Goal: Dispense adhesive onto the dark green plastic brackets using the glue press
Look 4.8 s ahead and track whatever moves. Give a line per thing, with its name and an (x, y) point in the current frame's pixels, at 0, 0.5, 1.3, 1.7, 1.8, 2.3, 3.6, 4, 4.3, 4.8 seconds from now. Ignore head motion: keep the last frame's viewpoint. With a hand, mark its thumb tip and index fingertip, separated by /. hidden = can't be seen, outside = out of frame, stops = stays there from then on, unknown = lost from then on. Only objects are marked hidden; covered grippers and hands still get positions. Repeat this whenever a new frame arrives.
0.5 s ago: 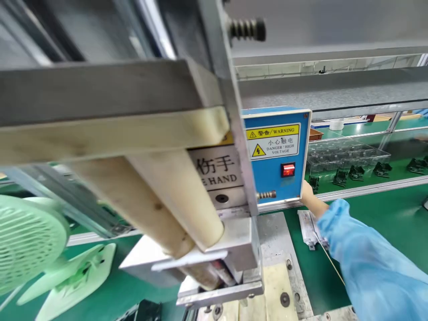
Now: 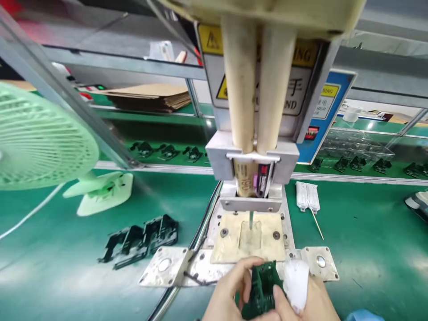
white wiping cloth: hidden (367, 290) (347, 262) (349, 263) (350, 263) hidden (348, 261) stops
dark green plastic bracket: (263, 288) (251, 236) stops
left hand: (269, 307)/(259, 262) (256, 242)/(248, 222) unknown

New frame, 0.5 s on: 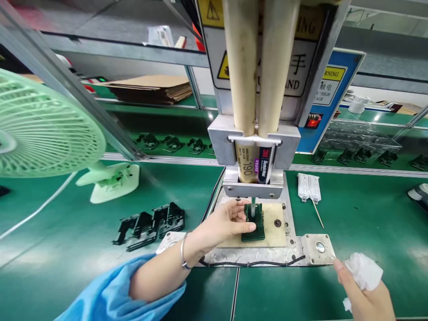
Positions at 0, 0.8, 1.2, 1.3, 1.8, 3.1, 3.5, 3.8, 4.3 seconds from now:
white wiping cloth: (362, 272) (344, 247) (347, 249) (347, 249) hidden (345, 247) stops
right hand: (336, 259)/(341, 277) (319, 236)/(333, 249) unknown

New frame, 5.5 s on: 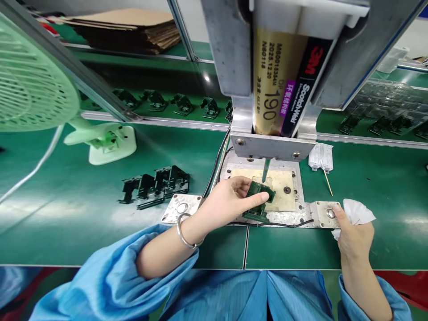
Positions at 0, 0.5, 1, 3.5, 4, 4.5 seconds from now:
white wiping cloth: (357, 214) (294, 290) (373, 317) (328, 126) hidden hidden
dark green plastic bracket: (258, 202) (261, 265) (272, 299) hidden hidden hidden
dark green plastic bracket: hidden hidden hidden (309, 140) (268, 229) (265, 184)
left hand: (268, 196)/(257, 191) (278, 311)/(283, 247) outside/(266, 276) unknown
right hand: (336, 205)/(344, 206) (289, 287)/(295, 304) (332, 303)/(334, 296) (317, 135)/(316, 135) unknown

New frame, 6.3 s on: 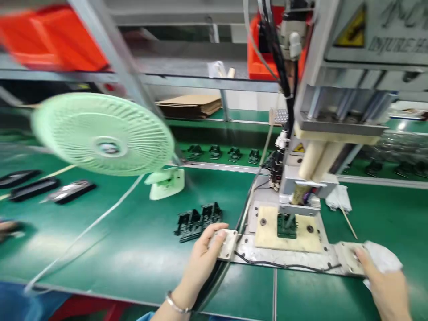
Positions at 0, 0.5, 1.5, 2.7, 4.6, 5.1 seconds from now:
white wiping cloth: (383, 259) (383, 257) (387, 258) (388, 257) (352, 160) (347, 187)
right hand: (356, 248)/(363, 249) (356, 245)/(364, 248) (360, 247)/(369, 250) (361, 247)/(371, 248) (343, 164)/(348, 163) unknown

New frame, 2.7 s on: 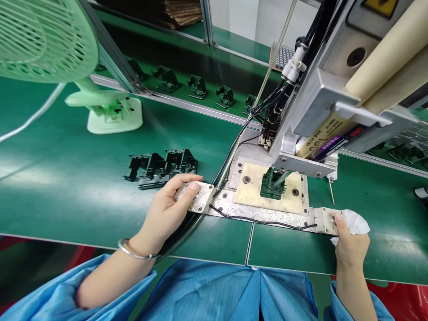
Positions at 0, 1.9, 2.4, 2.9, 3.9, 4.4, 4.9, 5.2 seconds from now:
white wiping cloth: (354, 223) (351, 133) (340, 159) (321, 209) (304, 258) (330, 257) (359, 257) (377, 256)
dark green plastic bracket: hidden hidden hidden (294, 218) (268, 266) (273, 270) (271, 203) (271, 183)
right hand: (334, 213)/(340, 214) (340, 135)/(345, 136) unknown

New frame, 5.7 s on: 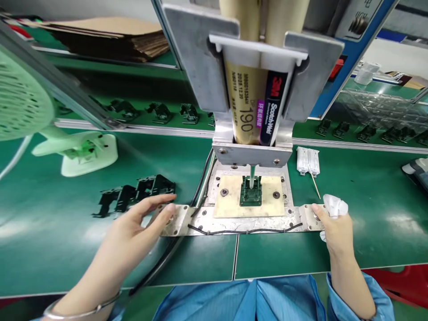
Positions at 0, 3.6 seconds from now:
white wiping cloth: (334, 208) (309, 284)
left hand: (179, 201)/(179, 195) (170, 275)/(165, 278)
right hand: (313, 202)/(323, 198) (284, 308)/(283, 276)

